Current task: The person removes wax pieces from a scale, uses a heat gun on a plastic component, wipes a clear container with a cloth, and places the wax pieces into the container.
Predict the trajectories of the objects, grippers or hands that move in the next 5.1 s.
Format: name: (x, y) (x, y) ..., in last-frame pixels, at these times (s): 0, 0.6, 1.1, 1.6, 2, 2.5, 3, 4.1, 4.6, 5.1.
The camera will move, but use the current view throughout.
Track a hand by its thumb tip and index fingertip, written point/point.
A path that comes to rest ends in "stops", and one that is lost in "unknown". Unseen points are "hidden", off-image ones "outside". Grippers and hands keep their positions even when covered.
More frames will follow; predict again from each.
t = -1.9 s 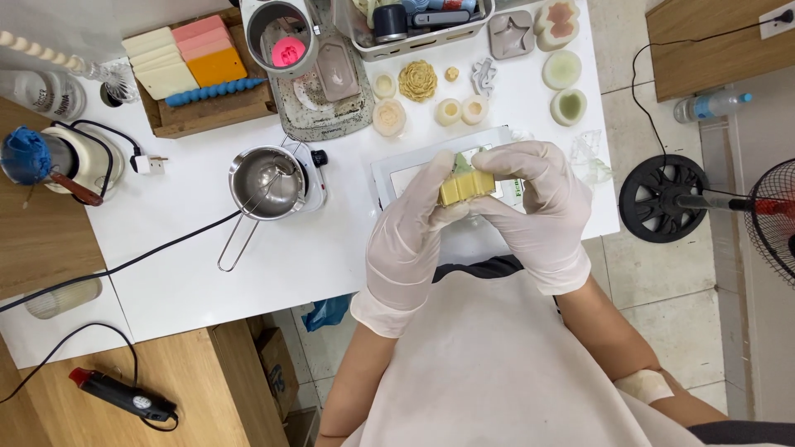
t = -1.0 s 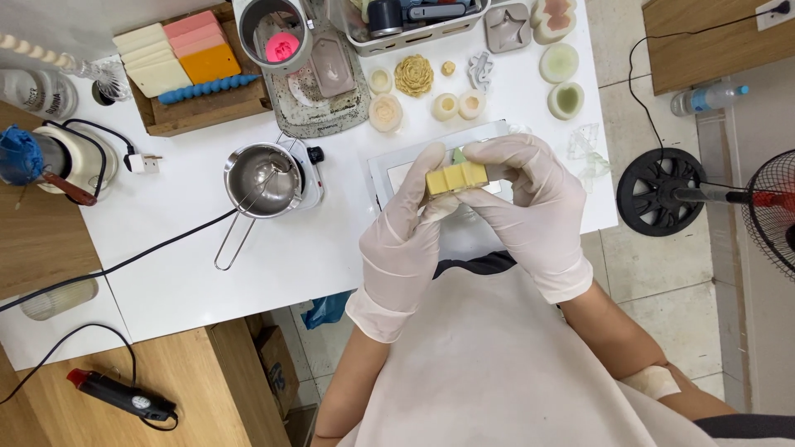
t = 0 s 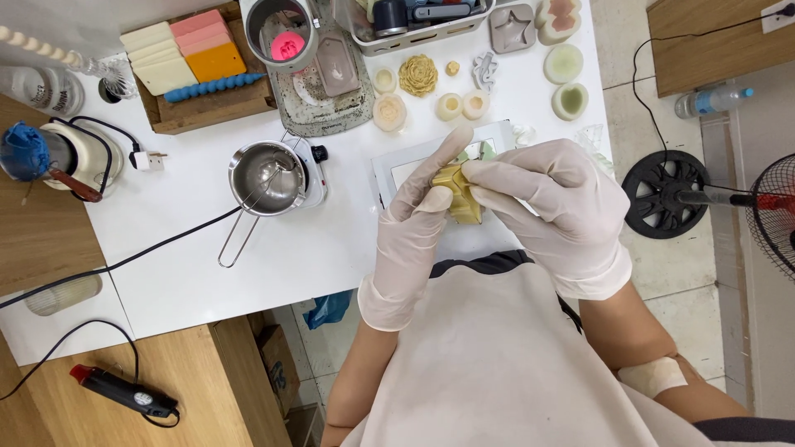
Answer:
yellow tree-shaped wax piece: (460, 195) (458, 184) (478, 187) (647, 113) (521, 172) (431, 187) (432, 186) (417, 172) (395, 169) (396, 171)
clear tree-shaped plastic mold: hidden hidden hidden hidden (405, 184) (398, 174) (395, 173) (364, 178) (368, 192) (416, 194)
left hand: (449, 189)/(456, 145) (464, 192)/(461, 148) (461, 195)/(455, 150) (408, 188)/(401, 157) (373, 199)/(366, 177) (394, 183)/(383, 186) (395, 180)/(384, 178) (364, 185)/(357, 177) (356, 190)/(365, 190) (368, 192)/(398, 202)
right hand: (475, 184)/(481, 164) (475, 194)/(470, 172) (493, 183)/(493, 169) (670, 113)/(678, 117) (533, 171)/(542, 175) (439, 187)/(451, 190) (438, 217)/(451, 172) (403, 189)/(440, 182) (392, 190)/(417, 161) (428, 191)/(419, 191)

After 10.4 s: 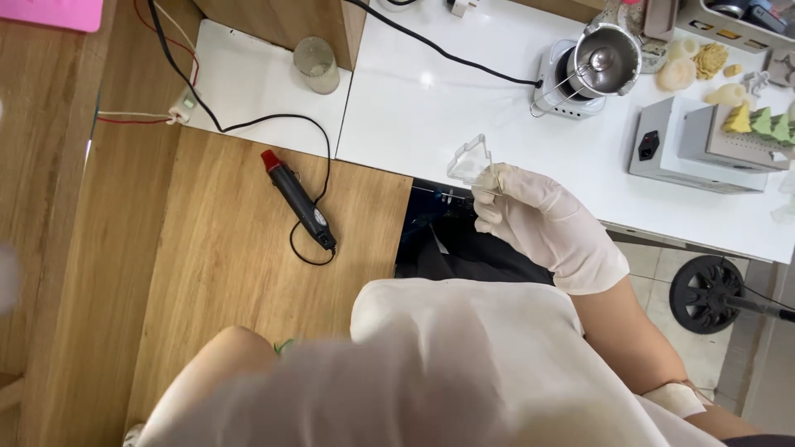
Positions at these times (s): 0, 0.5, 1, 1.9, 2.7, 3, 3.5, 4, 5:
clear tree-shaped plastic mold: (471, 163) (377, 261) (263, 275) (375, 143) (414, 126) (424, 120) (426, 112) (431, 109) (437, 107)
black heat gun with red nozzle: (299, 201) (299, 201) (296, 183) (477, 187) (539, 146) (543, 144) (546, 128) stops
left hand: (238, 357)/(374, 240) (350, 254)/(365, 260) (245, 290)/(266, 281) (375, 148)/(374, 141) (411, 137)/(389, 125) (424, 129)/(398, 116) (428, 120)/(405, 109) (432, 116)/(407, 104) (422, 109)/(416, 113)
right hand: (510, 180)/(487, 193) (387, 241)/(379, 235) (317, 231)/(332, 205) (508, 225)/(476, 192) (553, 186)/(519, 157) (556, 185)/(522, 157) (556, 173)/(523, 145) (558, 173)/(526, 147) (561, 175)/(529, 148)

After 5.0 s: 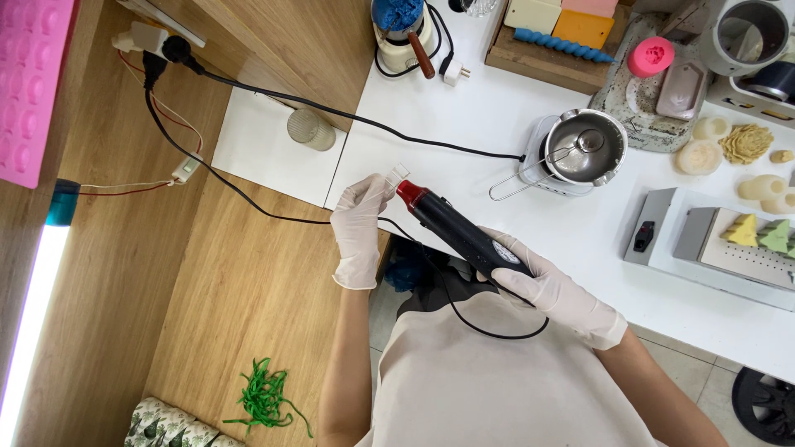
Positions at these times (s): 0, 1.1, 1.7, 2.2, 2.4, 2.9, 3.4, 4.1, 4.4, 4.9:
clear tree-shaped plastic mold: (397, 176) (402, 176) (402, 177) (405, 176) (406, 176) (407, 178) (410, 177) stops
left hand: (378, 180)/(379, 179) (383, 180)/(384, 178) (382, 181)/(384, 182) (387, 180)/(387, 182) (387, 181)/(388, 181) (391, 182)/(392, 183) stops
right hand: (496, 274)/(481, 232) (503, 273)/(488, 229) (509, 269)/(497, 228) (509, 272)/(496, 230) (509, 274)/(494, 233) (510, 274)/(497, 231) (514, 274)/(500, 233) (510, 280)/(496, 238) stops

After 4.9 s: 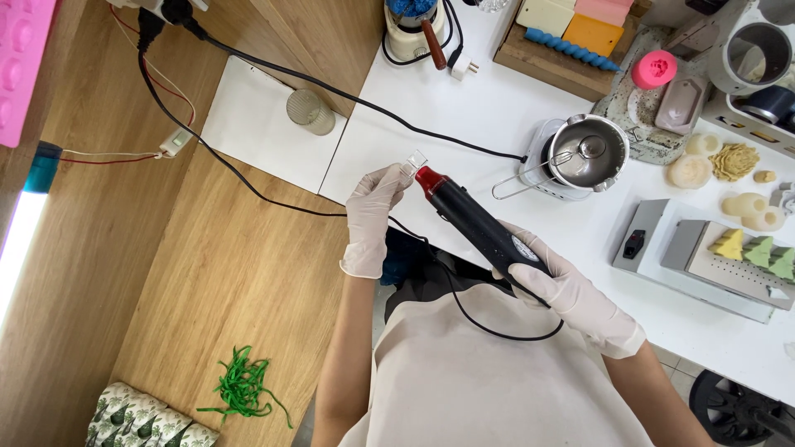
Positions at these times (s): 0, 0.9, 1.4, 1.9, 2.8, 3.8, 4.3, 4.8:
clear tree-shaped plastic mold: (415, 163) (414, 165) (412, 162) (401, 163) (343, 202) hidden hidden (475, 152)
black heat gun with red nozzle: (479, 228) (481, 230) (477, 229) (474, 235) (421, 196) (431, 191) stops
crumpled white wipe: hidden hidden hidden hidden hidden outside (783, 274) (776, 189)
left hand: (398, 167)/(397, 172) (398, 170)/(397, 173) (396, 167)/(395, 171) (384, 170)/(384, 172) (329, 208)/(341, 203) unknown
right hand: (511, 270)/(498, 228) (514, 272)/(502, 228) (511, 271)/(499, 228) (508, 291)/(495, 231) (424, 233)/(437, 213) (652, 330)/(634, 325) (769, 289)/(770, 276) (765, 207)/(770, 207)

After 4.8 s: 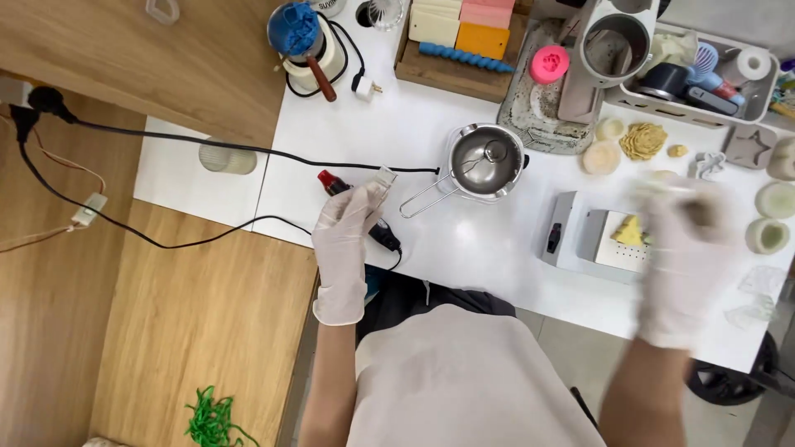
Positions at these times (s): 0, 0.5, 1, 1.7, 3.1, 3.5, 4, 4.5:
clear tree-shaped plastic mold: (383, 180) (382, 201) (371, 202) (365, 199) (347, 237) (353, 233) (355, 227) (358, 228)
crumpled white wipe: (656, 189) (398, 184) (383, 191) (397, 192) (379, 227) (406, 212) (363, 255) (403, 240)
left hand: (363, 192)/(370, 191) (371, 210)/(376, 194) (359, 215)/(364, 197) (348, 216)/(353, 201) (372, 260)/(353, 247) (370, 265)/(357, 247) (363, 258)/(350, 235) (349, 259)/(349, 237)
right hand: (656, 204)/(661, 203) (390, 186)/(395, 169) (378, 190)/(390, 181) (393, 189)/(403, 185) (374, 219)/(385, 213) (402, 204)/(416, 203) (360, 242)/(380, 236) (398, 225)/(412, 214)

